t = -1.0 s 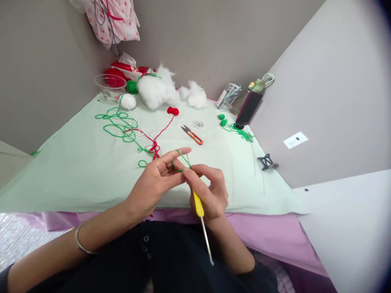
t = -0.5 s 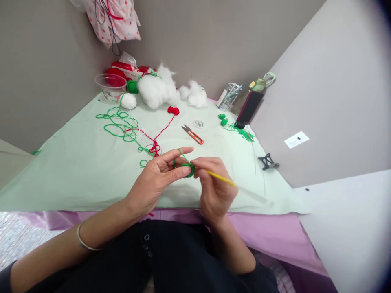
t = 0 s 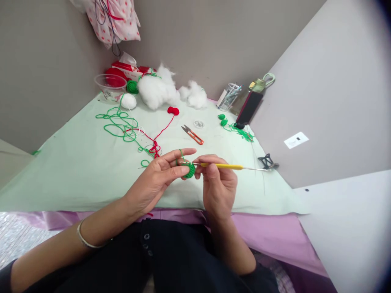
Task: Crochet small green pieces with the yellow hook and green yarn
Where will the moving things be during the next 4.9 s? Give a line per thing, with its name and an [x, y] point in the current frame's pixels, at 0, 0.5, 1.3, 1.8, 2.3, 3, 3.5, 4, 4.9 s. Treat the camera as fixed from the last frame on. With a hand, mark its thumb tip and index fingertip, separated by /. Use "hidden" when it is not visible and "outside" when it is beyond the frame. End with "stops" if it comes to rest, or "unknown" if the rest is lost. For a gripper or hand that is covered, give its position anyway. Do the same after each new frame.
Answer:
yellow-handled crochet hook: [225, 166] [225, 165] [229, 197] [230, 167] [237, 167] [225, 180] [229, 169] [226, 192] [236, 172]
small green crochet piece with its yarn: [190, 170] [191, 173] [183, 167] [189, 169] [187, 170] [190, 168] [191, 170] [184, 167] [182, 163]
right hand: [208, 164]/[201, 161] [212, 163]/[202, 162] [201, 182]/[193, 170] [216, 165]/[204, 163] [219, 166]/[206, 164] [198, 169]/[192, 163] [212, 162]/[203, 160] [198, 176]/[190, 167] [213, 166]/[204, 161]

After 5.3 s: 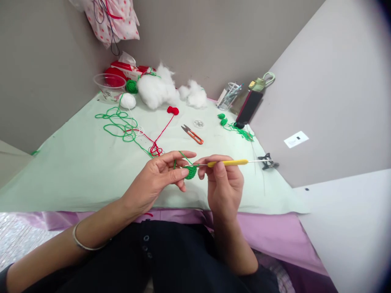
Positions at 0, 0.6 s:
yellow-handled crochet hook: [230, 163] [203, 202]
right hand: [217, 161]/[206, 161] [193, 176]/[186, 169]

